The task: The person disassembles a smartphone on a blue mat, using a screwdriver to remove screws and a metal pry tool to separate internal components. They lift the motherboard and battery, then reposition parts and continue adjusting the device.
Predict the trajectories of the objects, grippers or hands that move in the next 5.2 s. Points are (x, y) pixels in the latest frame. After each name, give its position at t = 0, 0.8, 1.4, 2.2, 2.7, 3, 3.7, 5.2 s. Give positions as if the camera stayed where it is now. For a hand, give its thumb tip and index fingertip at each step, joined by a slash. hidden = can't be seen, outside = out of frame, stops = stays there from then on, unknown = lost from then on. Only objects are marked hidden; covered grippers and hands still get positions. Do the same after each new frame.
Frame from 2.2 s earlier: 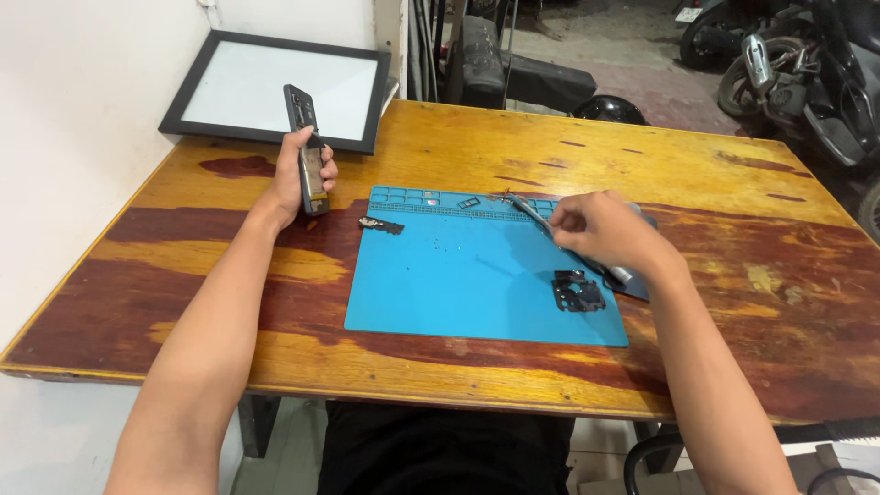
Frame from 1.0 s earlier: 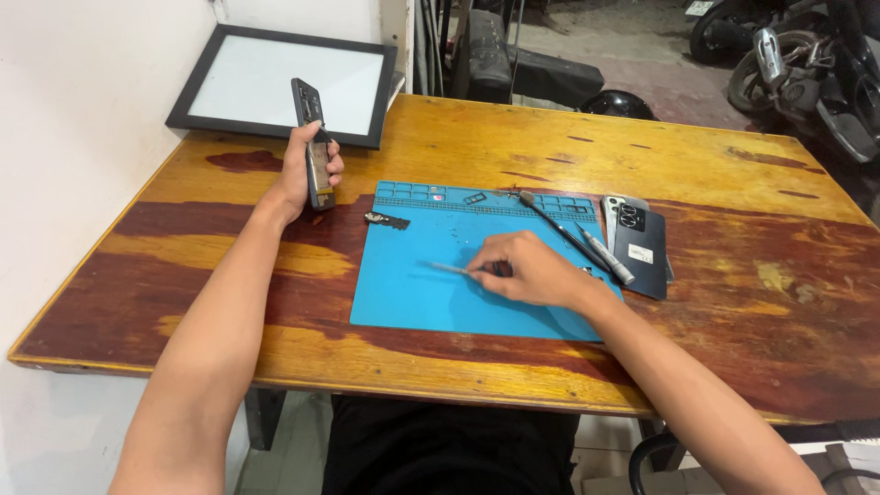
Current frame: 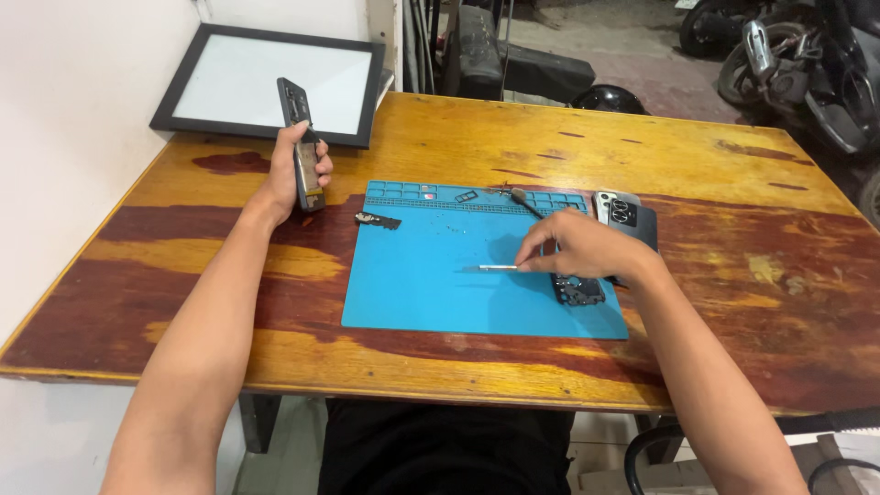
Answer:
thin metal pry tool: (509, 267) (462, 236) (480, 254) (467, 223) (461, 232) (465, 218) (457, 238) (521, 237)
right hand: (525, 270)/(516, 267) (477, 239)/(476, 233) (502, 258)/(492, 253) (478, 234)/(472, 225) (479, 237)/(476, 232) (485, 226)/(479, 221) (469, 246)/(466, 238) (540, 240)/(542, 235)

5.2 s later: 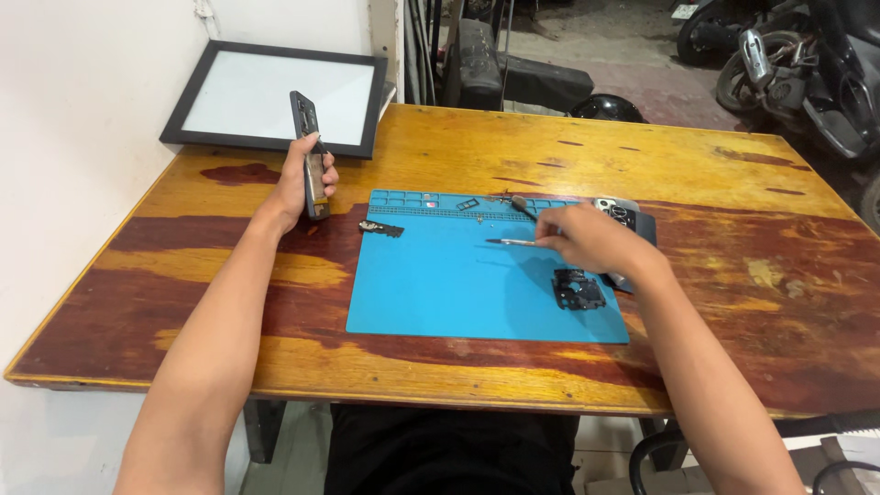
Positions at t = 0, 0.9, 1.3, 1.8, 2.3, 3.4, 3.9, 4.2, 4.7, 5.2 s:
black smartphone with open back: (309, 155) (308, 153) (310, 154) (312, 152) (311, 156) (404, 186) (407, 210) (414, 214) (405, 218) (438, 228)
thin metal pry tool: (523, 242) (490, 234) (516, 226) (497, 223) (462, 253) (464, 264) (467, 249) (470, 235) (491, 225) (504, 240)
left hand: (313, 132)/(327, 163) (309, 130)/(326, 163) (314, 133)/(328, 164) (315, 132)/(329, 165) (310, 131)/(331, 165) (404, 181)/(417, 182) (402, 166)/(414, 198) (408, 170)/(420, 199) (390, 171)/(407, 209) (429, 197)/(444, 212)
right hand: (542, 245)/(544, 240) (501, 258)/(508, 257) (538, 236)/(523, 226) (535, 231)/(507, 219) (482, 266)/(464, 252) (481, 276)/(481, 267) (487, 250)/(468, 226) (482, 252)/(474, 235) (489, 253)/(475, 229) (497, 221)/(487, 247)

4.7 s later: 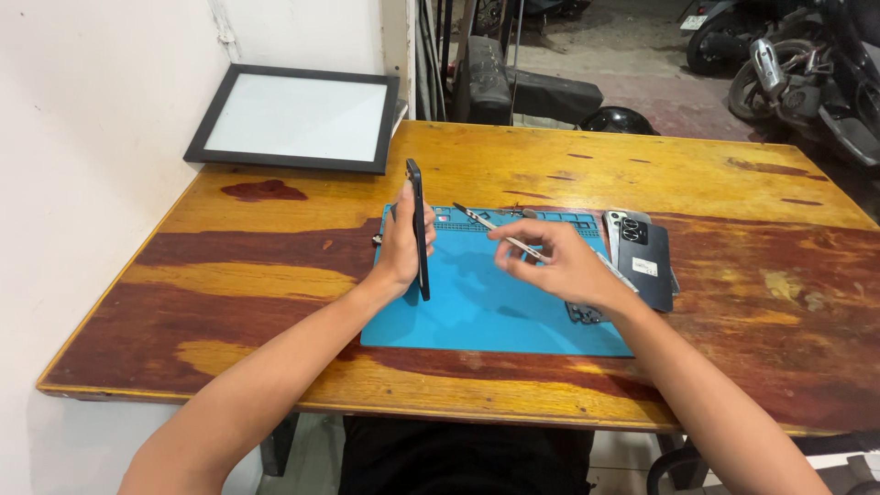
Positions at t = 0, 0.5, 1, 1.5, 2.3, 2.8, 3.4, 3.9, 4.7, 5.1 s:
black smartphone with open back: (418, 230) (451, 239) (462, 241) (460, 239) (462, 238) (464, 239) (463, 240) (467, 242) (454, 237) (457, 236)
thin metal pry tool: (503, 235) (517, 250) (494, 226) (490, 225) (493, 224) (490, 223) (489, 221) (493, 221) (474, 240) (470, 249)
left hand: (403, 184)/(420, 221) (442, 209)/(456, 223) (462, 227)/(465, 215) (465, 222)/(466, 210) (473, 224)/(473, 203) (473, 224)/(477, 204) (470, 219)/(479, 205) (474, 224)/(480, 211) (456, 210)/(468, 208) (450, 205)/(465, 226)
right hand: (502, 263)/(487, 240) (509, 231)/(499, 257) (499, 236)/(487, 245) (495, 237)/(484, 245) (499, 236)/(485, 222) (492, 234)/(484, 225) (491, 232)/(475, 223) (495, 227)/(493, 250) (473, 248)/(484, 264) (469, 256)/(472, 275)

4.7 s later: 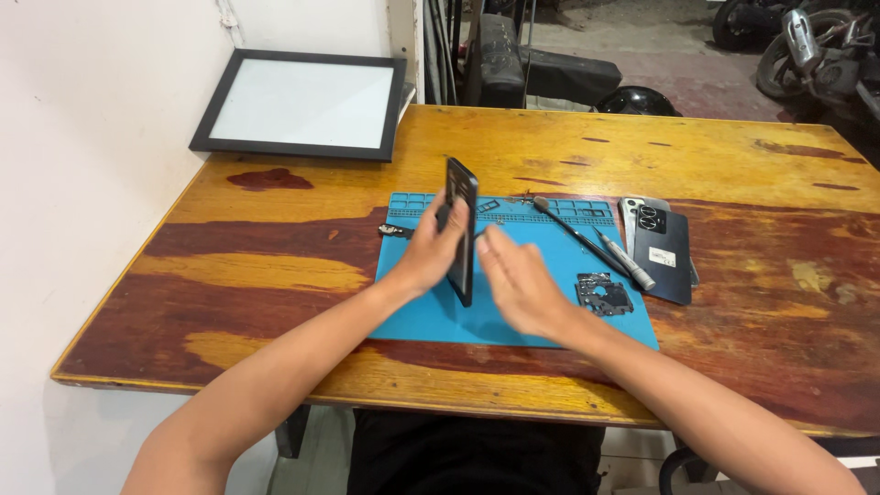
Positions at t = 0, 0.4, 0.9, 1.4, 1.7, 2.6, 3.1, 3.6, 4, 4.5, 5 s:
black smartphone with open back: (461, 231) (464, 230) (422, 225) (417, 222) (421, 224) (467, 221) (463, 221) (462, 221) (461, 216) (462, 224) (481, 239)
thin metal pry tool: (481, 235) (477, 244) (458, 265) (470, 280) (467, 284) (501, 270) (484, 273) (484, 280) (482, 277) (469, 295) hidden
left hand: (463, 204)/(475, 201) (457, 198)/(472, 220) (391, 178)/(425, 210) (381, 179)/(415, 209) (388, 180)/(416, 213) (471, 201)/(474, 209) (470, 198)/(471, 222) (469, 195)/(468, 220) (471, 189)/(465, 215) (473, 203)/(468, 208) (498, 233)/(489, 216)
right hand: (479, 243)/(492, 259) (476, 251)/(478, 270) (459, 271)/(455, 274) (456, 279)/(459, 287) (454, 283)/(452, 285) (459, 297)/(495, 297) (452, 296)/(464, 301) (453, 296)/(490, 314) (451, 298)/(496, 291) (438, 313)/(492, 319) (442, 331)/(489, 333)

